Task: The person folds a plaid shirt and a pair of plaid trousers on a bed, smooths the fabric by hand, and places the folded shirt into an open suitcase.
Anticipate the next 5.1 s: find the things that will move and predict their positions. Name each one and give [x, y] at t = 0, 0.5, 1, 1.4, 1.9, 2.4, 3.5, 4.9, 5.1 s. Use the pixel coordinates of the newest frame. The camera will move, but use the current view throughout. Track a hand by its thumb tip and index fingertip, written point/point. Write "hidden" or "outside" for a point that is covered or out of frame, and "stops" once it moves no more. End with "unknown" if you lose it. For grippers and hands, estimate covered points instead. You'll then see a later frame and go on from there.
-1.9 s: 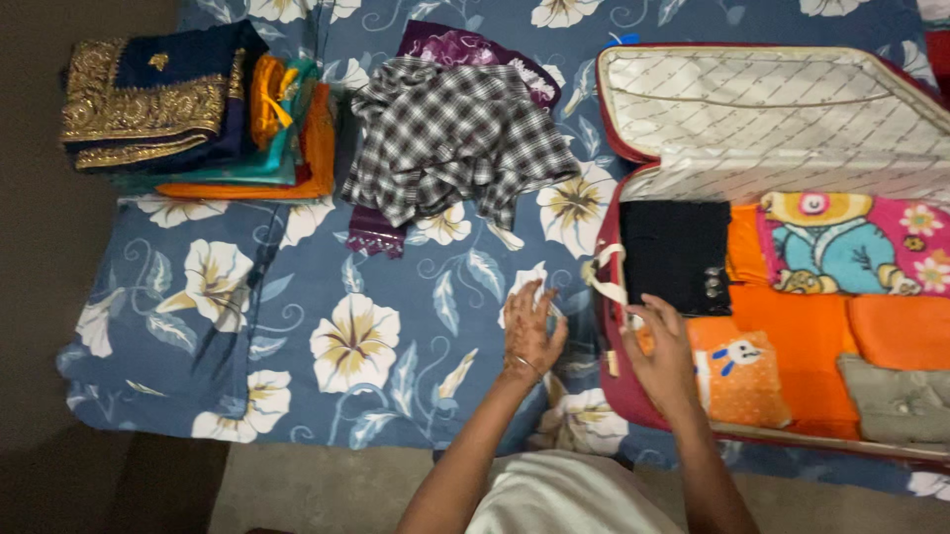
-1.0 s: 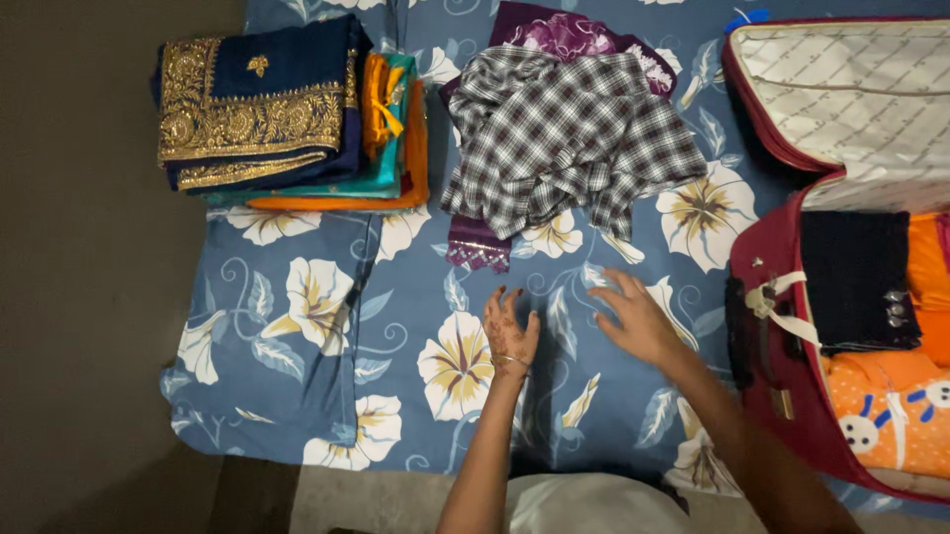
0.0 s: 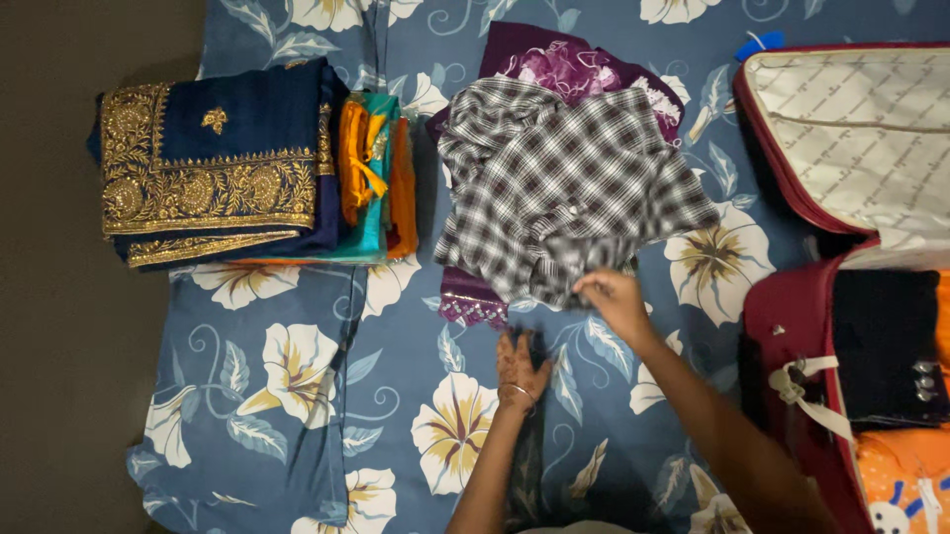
black-and-white plaid shirt: [579, 200] [582, 286] [566, 376] [558, 451] [528, 492] [480, 491] outside [487, 370] [486, 364]
left hand: [550, 363]/[526, 331] [589, 394]/[594, 387] [527, 424]/[543, 420] [543, 499]/[562, 499] [515, 498]/[529, 481] [364, 494]/[369, 465] outside [315, 377]/[287, 378] [328, 407]/[281, 418]
right hand: [582, 287]/[576, 287] [582, 442]/[566, 424] [634, 433]/[642, 384] [584, 402]/[585, 359] [515, 424]/[483, 404] [682, 460]/[693, 436] outside/[766, 513] [657, 366]/[668, 345] [674, 432]/[685, 430]

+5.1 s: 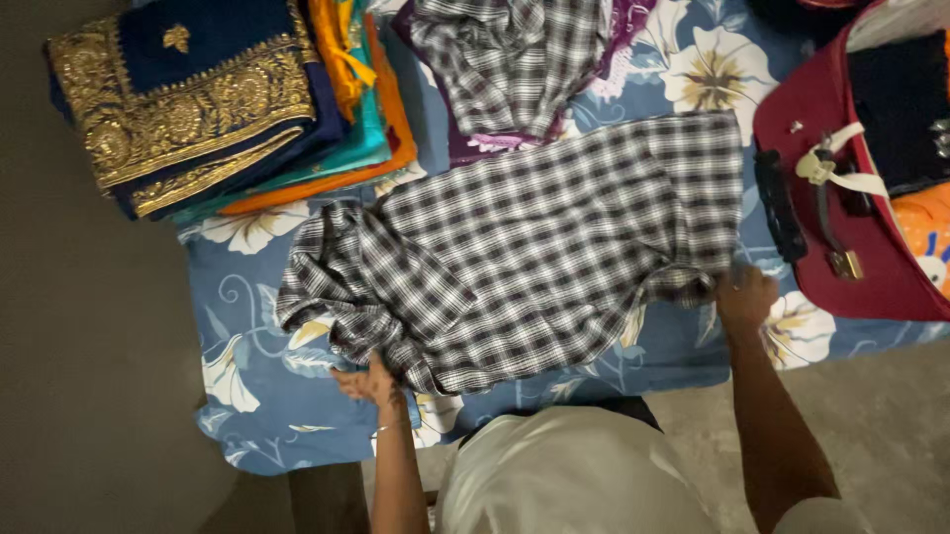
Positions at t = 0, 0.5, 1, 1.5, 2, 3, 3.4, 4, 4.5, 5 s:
black-and-white plaid shirt: [517, 260] [519, 252] [549, 280] [538, 272] [519, 282] [454, 264] [490, 259] [478, 283] [494, 271] [497, 277]
left hand: [373, 341]/[331, 363] [398, 335]/[396, 334] [339, 401]/[323, 405] [376, 416]/[342, 415] [401, 368]/[371, 340] [306, 388]/[291, 388] [360, 383]/[361, 379] [353, 405]/[349, 397] [375, 399]/[359, 416] [317, 456]/[314, 461]
right hand: [715, 271]/[725, 267] [717, 251]/[717, 235] [795, 306]/[820, 289] [625, 293]/[628, 267] [425, 301]/[411, 277] [264, 247]/[245, 229] [374, 263]/[385, 235] [346, 232]/[328, 206] [614, 317]/[619, 312] [681, 315]/[712, 319]

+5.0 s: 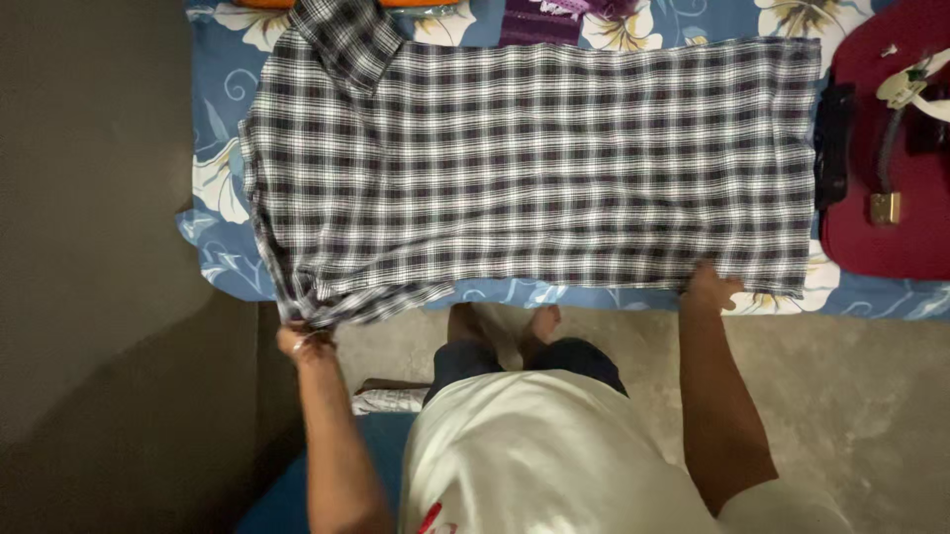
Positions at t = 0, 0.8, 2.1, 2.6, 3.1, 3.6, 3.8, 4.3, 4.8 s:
black-and-white plaid shirt: [527, 168] [533, 169] [530, 145] [531, 153] [531, 153] [531, 153] [531, 153] [531, 153] [521, 139]
left hand: [297, 294]/[292, 301] [405, 261]/[411, 262] [464, 205]/[428, 181] [524, 234]/[476, 200] [527, 234]/[473, 204] [529, 231]/[476, 201] [531, 229]/[478, 200] [435, 246]/[437, 233] [320, 233]/[292, 229]
right hand: [703, 262]/[733, 275] [718, 275]/[718, 271] [759, 192]/[788, 184] [675, 225]/[704, 197] [748, 184]/[781, 173] [654, 199]/[684, 172] [650, 196]/[684, 180] [501, 271]/[508, 239] [379, 298]/[368, 284]

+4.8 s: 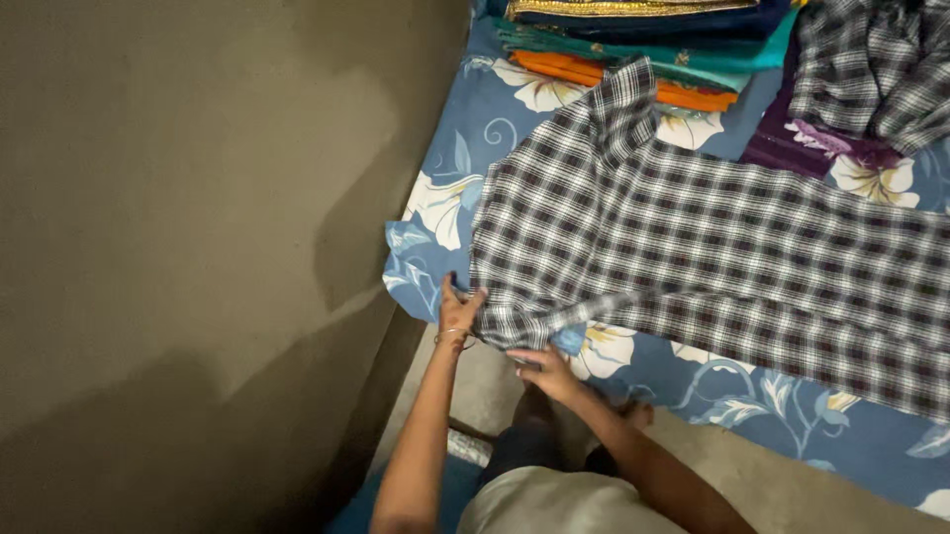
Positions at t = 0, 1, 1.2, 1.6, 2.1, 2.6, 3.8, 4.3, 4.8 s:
black-and-white plaid shirt: [727, 267] [749, 267] [742, 274] [736, 275] [739, 273] [738, 274] [732, 281] stops
left hand: [480, 290]/[448, 276] [473, 265]/[466, 260] [470, 260]/[464, 259] [468, 259]/[463, 262] [478, 269]/[462, 266] [476, 261]/[449, 245] [456, 271]/[443, 251] [447, 264]/[451, 256] [447, 273]/[452, 260]
right hand: [519, 373]/[509, 354] [610, 230]/[590, 200] [593, 249]/[601, 235] [557, 334]/[576, 342] [682, 257]/[689, 210] [755, 288]/[789, 269] [672, 304]/[677, 302] [734, 326]/[720, 310] [686, 340]/[693, 329]

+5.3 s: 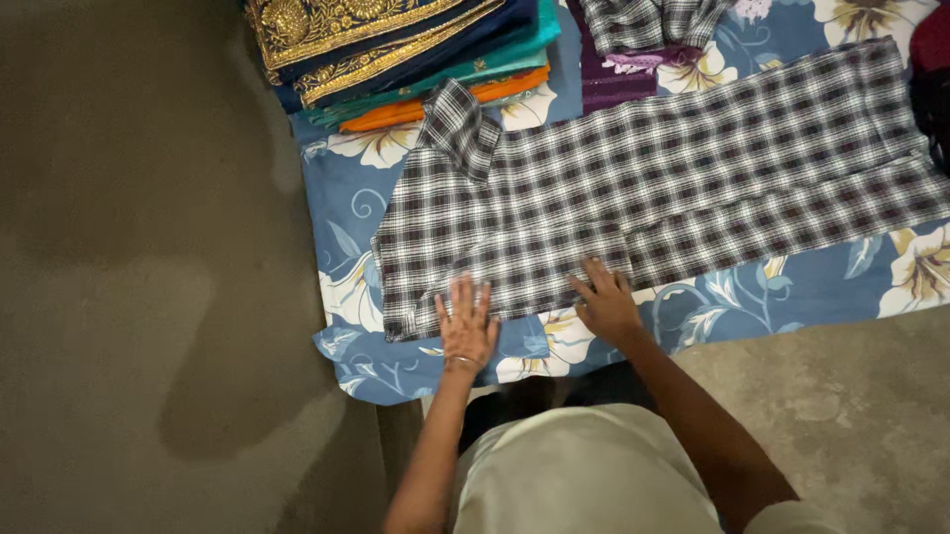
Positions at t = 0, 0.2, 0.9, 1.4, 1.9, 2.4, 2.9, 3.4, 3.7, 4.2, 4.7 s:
black-and-white plaid shirt: [631, 200] [631, 200] [631, 200] [631, 200] [645, 187] [646, 214] [653, 215] [636, 224] [647, 214] [637, 216] [637, 216]
left hand: [500, 320]/[494, 282] [496, 316]/[484, 279] [605, 266]/[598, 234] [589, 210]/[576, 176] [595, 167]/[578, 120] [578, 231]/[576, 213] [610, 233]/[592, 214] [591, 205]/[579, 196] [585, 206]/[566, 197] [600, 233]/[588, 201] [535, 244]/[522, 211]
right hand: [579, 307]/[571, 277] [604, 303]/[602, 270] [720, 224]/[722, 203] [823, 147]/[839, 129] [842, 80]/[821, 59] [884, 132]/[875, 114] [860, 159]/[875, 136] [861, 129]/[854, 121] [873, 115]/[877, 89] [784, 160]/[803, 129] [700, 197]/[706, 175]

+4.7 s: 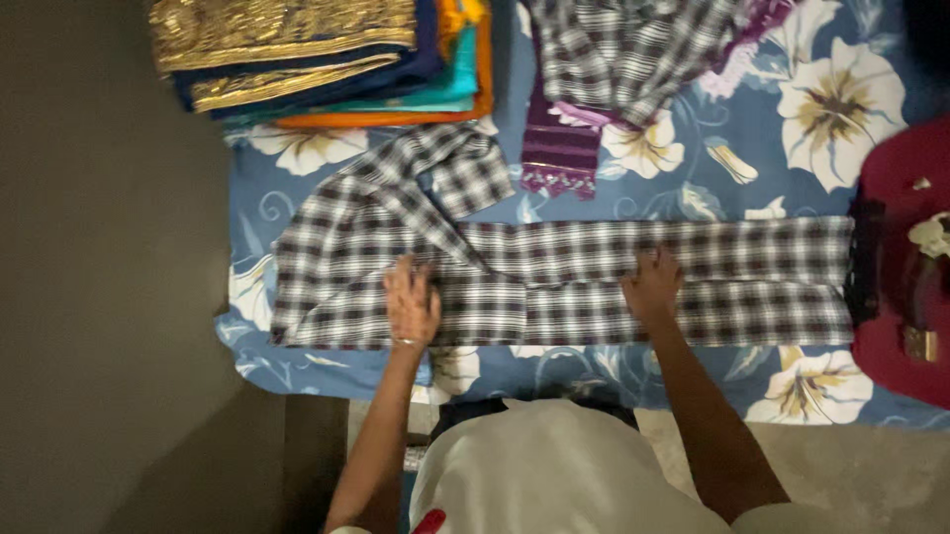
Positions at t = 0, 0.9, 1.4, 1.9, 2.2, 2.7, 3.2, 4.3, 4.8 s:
black-and-white plaid shirt: [549, 285] [523, 295] [495, 293] [500, 292] [504, 298] [503, 299] [511, 289] [500, 294] [495, 283]
left hand: [438, 296]/[428, 263] [334, 262]/[327, 252] [329, 261]/[322, 253] [306, 239]/[310, 247] [289, 257]/[282, 226] [274, 249]/[287, 240] [266, 242]/[267, 230] [287, 240]/[279, 223] [287, 250]/[247, 226]
right hand: [628, 274]/[638, 254] [368, 185]/[349, 162] [376, 258]/[370, 232] [306, 378]/[284, 329] [358, 345]/[347, 304] [374, 380]/[380, 370] [369, 347]/[369, 329] [346, 368]/[347, 352] [355, 359]/[347, 330]

